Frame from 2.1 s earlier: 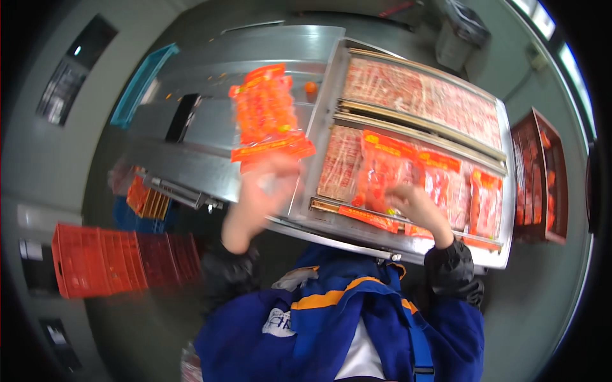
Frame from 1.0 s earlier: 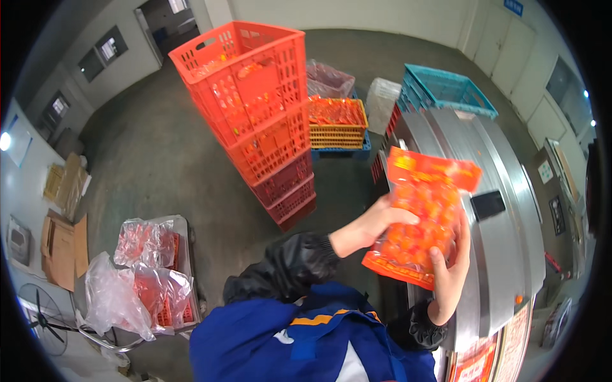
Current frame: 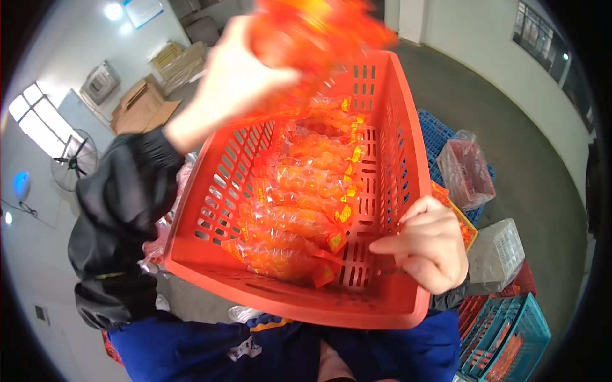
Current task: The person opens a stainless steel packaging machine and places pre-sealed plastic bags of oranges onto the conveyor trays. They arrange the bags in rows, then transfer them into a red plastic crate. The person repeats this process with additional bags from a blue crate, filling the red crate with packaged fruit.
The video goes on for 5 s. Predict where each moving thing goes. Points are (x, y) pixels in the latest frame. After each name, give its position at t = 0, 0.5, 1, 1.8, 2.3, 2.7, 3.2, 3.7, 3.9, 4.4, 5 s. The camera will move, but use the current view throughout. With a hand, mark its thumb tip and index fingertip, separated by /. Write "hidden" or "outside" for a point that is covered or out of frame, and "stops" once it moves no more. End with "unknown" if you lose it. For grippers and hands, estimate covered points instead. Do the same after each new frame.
bunch of vacuum-sealed orange bags: (306, 46) (332, 126) (311, 142) (309, 144) (353, 73) (342, 87) (331, 83) (302, 98) (291, 106) (292, 108) (293, 120)
left hand: (292, 72)/(264, 26) (320, 146)/(320, 111) (315, 146)/(314, 129) (319, 150)/(306, 128) (292, 74)/(295, 81) (323, 144)/(320, 142) (335, 157)/(306, 151) (330, 180)/(316, 163) (317, 172)/(307, 158) (308, 162)/(305, 159) (306, 182)/(308, 183)
right hand: (401, 266)/(381, 244) (392, 275)/(382, 253) (339, 147)/(318, 83) (340, 160)/(340, 136) (350, 54)/(353, 24) (356, 80)/(363, 48) (360, 101)/(366, 69) (330, 110)/(330, 86) (318, 133)/(308, 102) (320, 128)/(325, 121) (332, 141)/(335, 138)

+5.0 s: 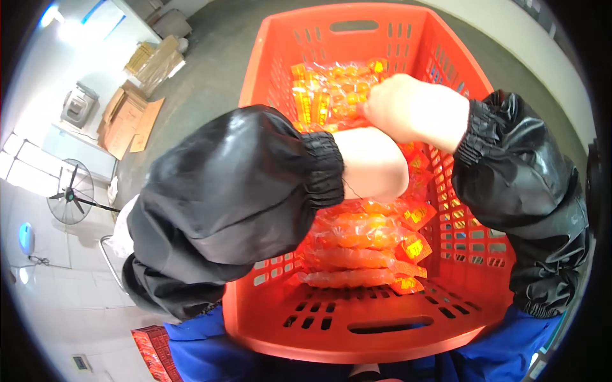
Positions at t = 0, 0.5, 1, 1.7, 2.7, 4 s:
left hand: (361, 176)/(361, 177) (364, 177)/(372, 175) (356, 173)/(356, 175) (364, 178)/(359, 177) (381, 193)/(367, 191) outside
right hand: (383, 121)/(384, 117) (378, 118)/(377, 115) (386, 122)/(388, 120) (375, 121)/(372, 116) (375, 123)/(376, 122) (457, 381)/(467, 373)

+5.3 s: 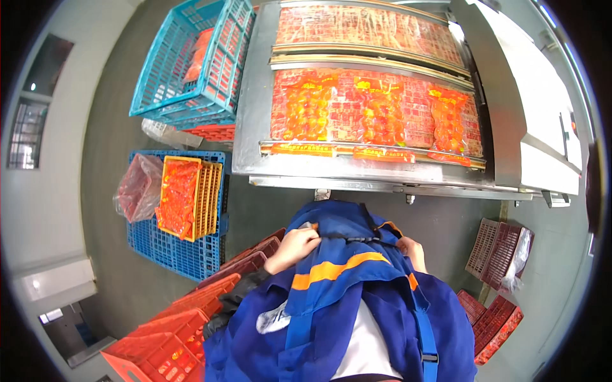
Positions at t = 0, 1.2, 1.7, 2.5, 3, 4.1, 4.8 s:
bunch of vacuum-sealed orange bags: (381, 117) (376, 116) (291, 14) (167, 360) hidden hidden hidden
loose plastic bag of orange balls: hidden hidden hidden hidden hidden (206, 59) outside
left hand: (317, 243)/(315, 237) (377, 112)/(358, 104) (300, 84)/(269, 27) (170, 361)/(178, 358) (57, 288)/(58, 282) (221, 61)/(222, 58) outside
right hand: (399, 247)/(397, 245) (389, 120)/(398, 111) (337, 55)/(341, 8) (147, 244)/(133, 235) (269, 89)/(266, 78) (331, 107)/(328, 97) (319, 94)/(320, 84)

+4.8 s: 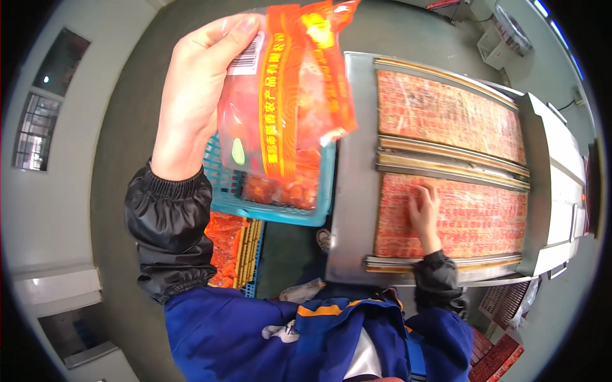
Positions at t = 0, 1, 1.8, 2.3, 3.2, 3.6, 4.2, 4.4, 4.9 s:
loose plastic bag of orange balls: (273, 100) (464, 206) (481, 231) (486, 225) (484, 226) (483, 226) (483, 226) (482, 227) (490, 234)
loose plastic bag of orange balls: (325, 72) (397, 196) (419, 219) stops
left hand: (249, 19)/(275, 21) (377, 211)/(371, 202) (458, 248)/(458, 234) (473, 248)/(478, 237) (470, 233)/(474, 226) (471, 225)/(471, 219) (472, 216)/(470, 209) (474, 211)/(472, 204) (484, 213)/(487, 201)
right hand: (414, 198)/(417, 187) (464, 217)/(467, 205) (471, 205)/(475, 187) (482, 245)/(484, 234) (479, 236)/(483, 226) (483, 224)/(483, 218) (480, 219)/(483, 214) (485, 211)/(486, 208) (497, 220)/(500, 211)

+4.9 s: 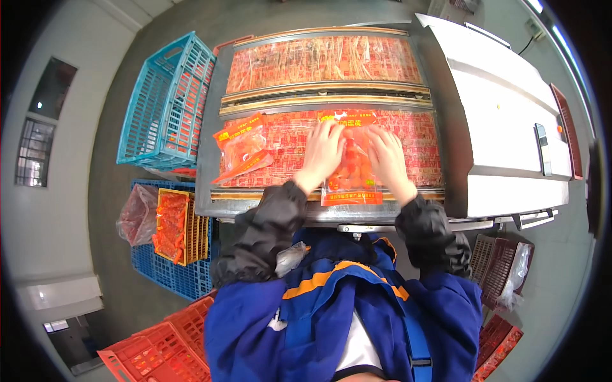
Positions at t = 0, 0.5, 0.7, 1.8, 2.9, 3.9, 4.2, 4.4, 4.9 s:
loose plastic bag of orange balls: (350, 159) (349, 146) (349, 151) (344, 147) stops
loose plastic bag of orange balls: (243, 148) (243, 148) (243, 148) (240, 151) (274, 154) (270, 152) (275, 157) stops
left hand: (343, 139)/(343, 125) (337, 201)/(340, 185) (336, 193)/(330, 178) (251, 183)/(253, 179) (265, 190)/(265, 174) (272, 164)/(272, 154) (275, 169)/(274, 161) (277, 156)/(276, 146) (270, 140)/(271, 129)
right hand: (371, 146)/(367, 133) (369, 202)/(362, 187) (391, 188)/(384, 182) (260, 139)/(256, 138) (271, 142)/(271, 117) (285, 164)/(283, 154) (288, 167)/(287, 160) (289, 148)/(288, 138) (282, 141)/(280, 133)

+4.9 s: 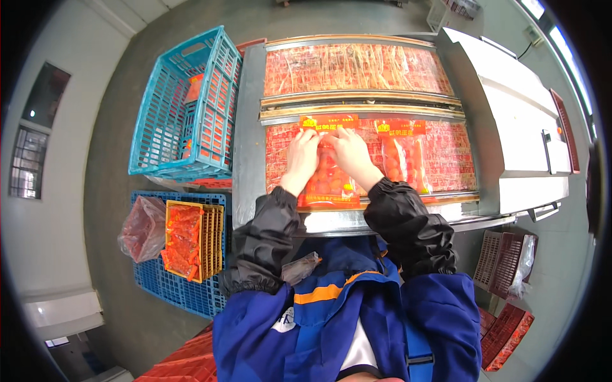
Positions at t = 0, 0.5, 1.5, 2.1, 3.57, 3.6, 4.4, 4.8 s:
left hand: (319, 148)/(320, 136) (329, 143)/(328, 135) (324, 216)/(323, 200) (314, 210)/(313, 206) (427, 265)/(427, 266) (436, 263)/(434, 265) (523, 290)/(520, 285) (536, 296)/(533, 291)
right hand: (332, 149)/(331, 140) (342, 141)/(339, 136) (360, 209)/(348, 197) (364, 210)/(362, 207) (409, 346)/(413, 344) (415, 345)/(418, 343) (516, 330)/(520, 326) (538, 298)/(543, 292)

